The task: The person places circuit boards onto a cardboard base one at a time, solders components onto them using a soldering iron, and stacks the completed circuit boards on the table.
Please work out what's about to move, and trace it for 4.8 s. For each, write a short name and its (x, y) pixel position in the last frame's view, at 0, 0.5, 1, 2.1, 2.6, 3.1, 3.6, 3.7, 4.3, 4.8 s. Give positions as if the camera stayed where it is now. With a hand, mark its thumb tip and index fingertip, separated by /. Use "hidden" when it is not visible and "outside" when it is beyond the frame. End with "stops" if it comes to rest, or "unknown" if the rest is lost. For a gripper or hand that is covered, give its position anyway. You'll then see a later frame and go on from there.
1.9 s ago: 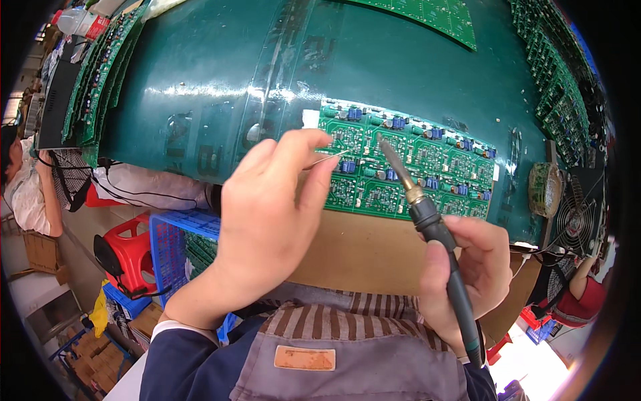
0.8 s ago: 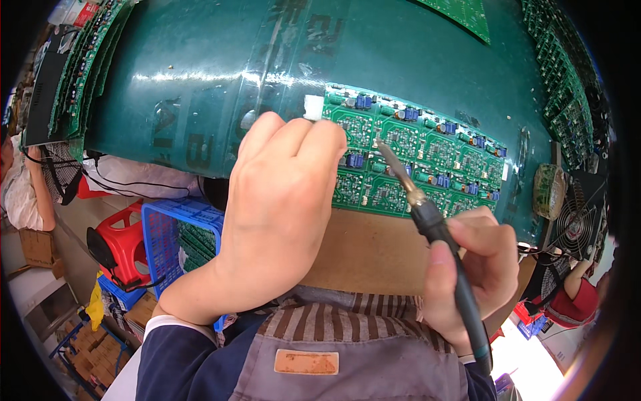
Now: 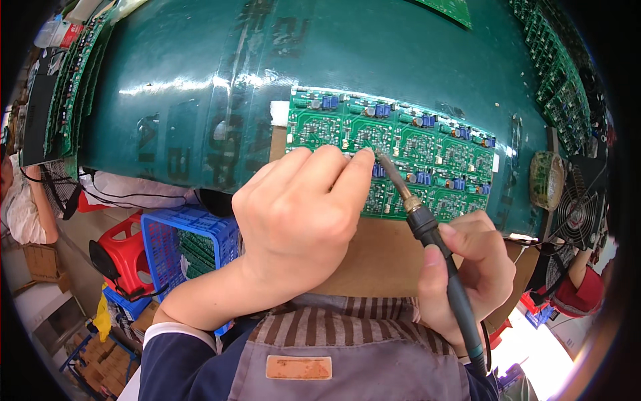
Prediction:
soldering iron: (431, 236) (478, 240) (461, 239) (492, 239) (504, 240) (510, 237) (523, 255) (542, 256) (496, 283) (491, 276)
thin solder wire: hidden hidden hidden (315, 190) (327, 178) (365, 200) (366, 200) (364, 204) (353, 229) (349, 226)
brown cardboard base: (379, 241) (379, 241) (379, 241) (379, 241) (379, 241) (379, 241) (379, 241) (379, 241) (434, 233) (372, 219)
left hand: (348, 172)/(362, 156) (387, 185)/(404, 177) (388, 177)/(402, 168) (429, 183)/(439, 175) (430, 177)/(442, 172) (463, 186)/(471, 182) (458, 187)/(466, 183) (458, 189)/(469, 186) (439, 226)/(449, 225) (445, 224)/(455, 220)
right hand: (427, 247)/(448, 235) (472, 253)/(492, 238) (455, 252)/(475, 238) (488, 246)/(503, 234) (495, 251)/(511, 238) (511, 248)/(521, 236) (517, 265)/(531, 255) (539, 267)/(549, 260) (493, 291)/(507, 280) (488, 284)/(501, 272)

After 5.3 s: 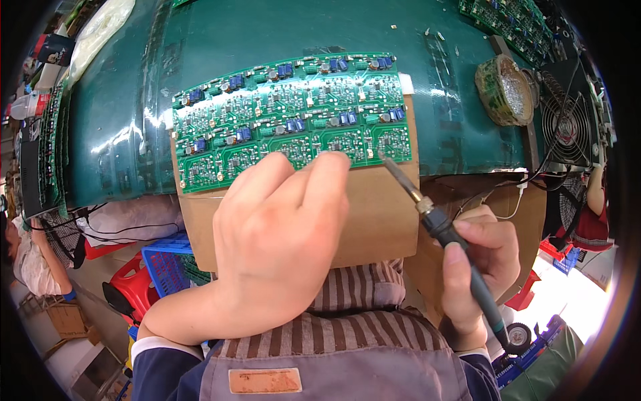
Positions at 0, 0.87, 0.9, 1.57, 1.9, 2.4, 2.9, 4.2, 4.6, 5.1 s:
soldering iron: (445, 233) (400, 244) (394, 245) (389, 247) (339, 248) (325, 253) (268, 247) (520, 159) (354, 85) outside
thin solder wire: (207, 198) (184, 203) (185, 204) (183, 210) (243, 178) (255, 181) hidden hidden hidden hidden
brown cardboard base: (361, 190) (361, 190) (361, 190) (361, 190) (361, 190) (361, 190) (361, 190) (361, 190) (361, 190) (293, 176)
green circuit board panel: (290, 118) (290, 118) (290, 118) (290, 118) (290, 118) (290, 118) (290, 118) (290, 125) (267, 130) outside
left hand: (329, 181)/(340, 171) (277, 187)/(288, 167) (276, 192)/(284, 168) (271, 200)/(282, 180) (232, 201)/(231, 186) (237, 208)/(238, 189) (200, 201)/(197, 190) (195, 190)/(174, 168) (208, 193)/(178, 148) (181, 239)/(198, 176)
right hand: (444, 245)/(463, 226) (400, 260)/(417, 238) (395, 260)/(412, 238) (388, 258)/(406, 239) (342, 263)/(353, 240) (328, 266)/(333, 245) (275, 262)/(269, 242) (526, 146)/(534, 136) (328, 182)/(339, 101) (466, 7)/outside

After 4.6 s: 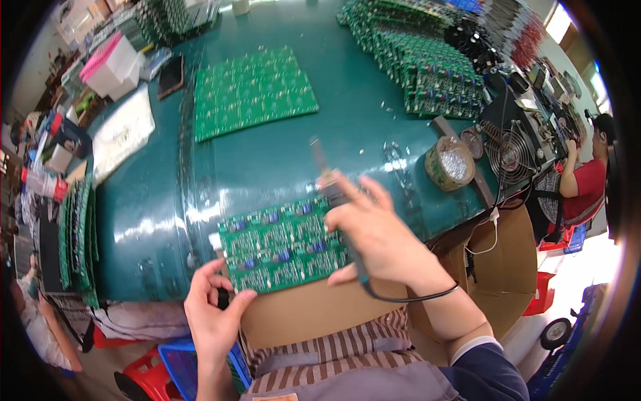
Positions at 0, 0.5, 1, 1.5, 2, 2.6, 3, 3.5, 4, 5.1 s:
soldering iron: (340, 209) (405, 52) (436, 42) (429, 46) (330, 68) (329, 83) (387, 102) (400, 188) (390, 218) (323, 248)
thin solder wire: hidden hidden hidden (191, 261) (185, 221) (182, 212) (169, 242) hidden hidden (213, 231)
brown cardboard base: (316, 293) (310, 275) (275, 204) (262, 143) (242, 70) (249, 84) (258, 104) (302, 261) (301, 264) (284, 279)
green circuit board panel: (285, 246) (362, 74) (408, 49) (415, 48) stops
green circuit board panel: (255, 108) (255, 108) (255, 108) (255, 108) (255, 108) (256, 129) (270, 163) (293, 216) (294, 220) (289, 222)
left hand: (248, 295)/(220, 263) (225, 331)/(239, 283) (196, 250)/(192, 242) (188, 213)/(185, 193) (190, 99)/(186, 101) (200, 110)/(193, 107) (190, 167)/(186, 154) (215, 265)/(212, 249) (222, 304)/(220, 258) (211, 237)/(208, 230)
right hand: (335, 273)/(334, 223) (405, 116)/(399, 61) (446, 73)/(429, 37) (402, 52)/(417, 42) (302, 69)/(321, 56) (307, 85)/(323, 72) (344, 126)/(372, 102) (389, 226)/(393, 212) (399, 256)/(388, 238) (327, 248)/(329, 224)

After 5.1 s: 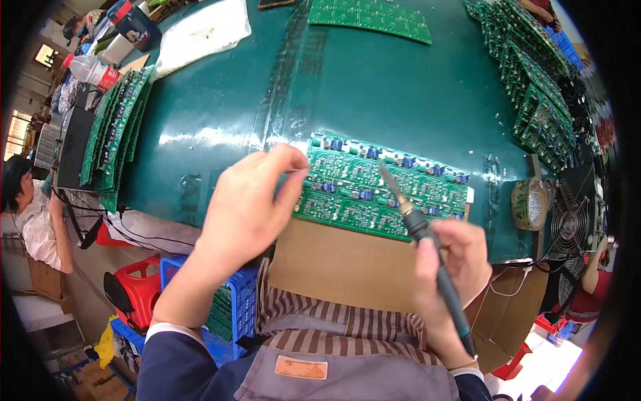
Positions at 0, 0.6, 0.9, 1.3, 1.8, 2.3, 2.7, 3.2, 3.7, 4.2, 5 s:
soldering iron: (423, 236) (373, 233) (363, 233) (411, 247) (402, 242) (445, 253) (437, 250) (463, 258) (463, 255) (478, 256) (482, 256)
thin solder wire: (302, 168) (325, 178) hidden hidden hidden hidden hidden (301, 229) hidden hidden (346, 238)
left hand: (297, 174)/(297, 165) (310, 184)/(311, 176) (312, 188)/(315, 179) (323, 192)/(328, 181) (342, 203)/(351, 188) (367, 207)/(374, 200) (374, 204)/(383, 195) (391, 206)/(400, 197) (405, 213)/(413, 205) (408, 204)/(411, 201) (433, 219)/(443, 210)
right hand: (426, 237)/(440, 214) (369, 240)/(384, 228) (361, 242)/(375, 229) (406, 253)/(424, 241) (398, 250)/(414, 238) (440, 259)/(456, 249) (433, 259)/(450, 248) (456, 265)/(473, 255) (459, 263)/(473, 252) (474, 263)/(487, 251) (481, 264)/(493, 254)

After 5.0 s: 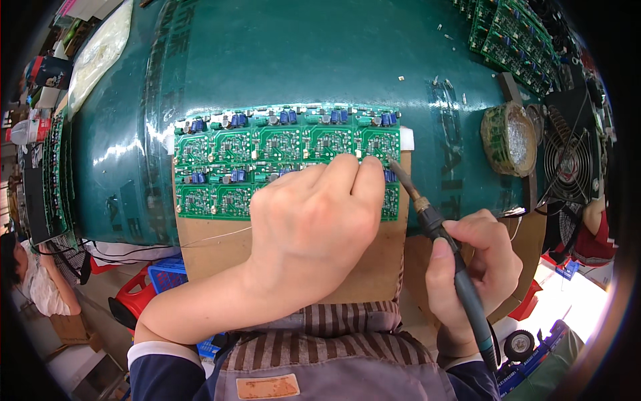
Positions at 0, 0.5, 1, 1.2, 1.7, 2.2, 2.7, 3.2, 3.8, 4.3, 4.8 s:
soldering iron: (437, 231) (494, 228) (470, 261) (443, 283) (434, 282) (442, 280) (397, 284) (388, 296) (344, 290) (308, 292) (289, 289)
thin solder wire: (228, 235) (215, 224) (225, 264) (225, 260) (234, 260) (203, 257) (201, 258) (194, 254) (187, 250) hidden hidden
brown cardboard base: (230, 246) (230, 246) (293, 225) (265, 226) (289, 222) stops
left hand: (355, 184)/(365, 170) (349, 185)/(361, 175) (338, 238)/(348, 231) (342, 230)/(348, 225) (353, 229)/(361, 221) (301, 244)/(306, 237) (315, 229)/(321, 221) (272, 236)/(275, 226) (275, 230)/(275, 219) (226, 231)/(223, 219) (232, 231)/(232, 218)
right hand: (437, 242)/(454, 227) (497, 237)/(511, 225) (469, 270)/(486, 257) (442, 290)/(458, 276) (432, 289)/(448, 275) (439, 290)/(454, 276) (396, 289)/(411, 280) (384, 299)/(403, 290) (344, 297)/(358, 287) (309, 297)/(318, 289) (290, 293)/(298, 288)

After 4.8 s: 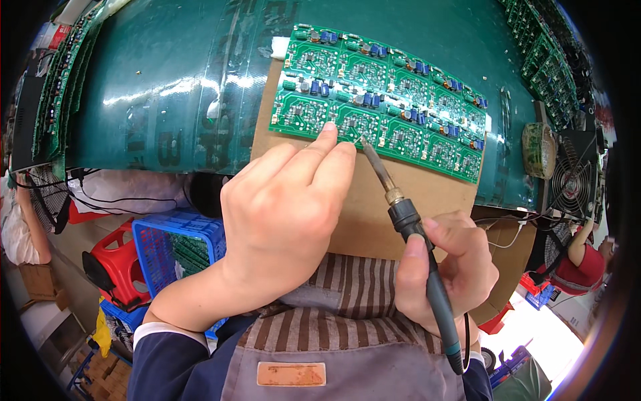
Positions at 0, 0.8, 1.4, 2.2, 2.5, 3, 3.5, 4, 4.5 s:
soldering iron: (411, 230) (524, 208) (421, 219) (358, 227) (478, 152) (458, 77) hidden (573, 51) hidden
thin solder wire: hidden hidden (274, 139) (307, 138) (303, 137) (209, 100) (388, 29) (452, 23) (484, 43)
green circuit board panel: (386, 100) (386, 100) (386, 100) (386, 100) (383, 100) (396, 104) (544, 37) (534, 39) (539, 46)
left hand: (326, 165)/(343, 146) (269, 137)/(276, 124) (271, 140)/(271, 133) (286, 150)/(286, 138) (279, 150)/(284, 141) (178, 100)/(180, 91) unknown
right hand: (407, 235)/(428, 225) (524, 212)/(530, 209) (427, 224)/(444, 210) (358, 238)/(369, 223) (449, 193)/(460, 154) (430, 168)/(465, 92) unknown

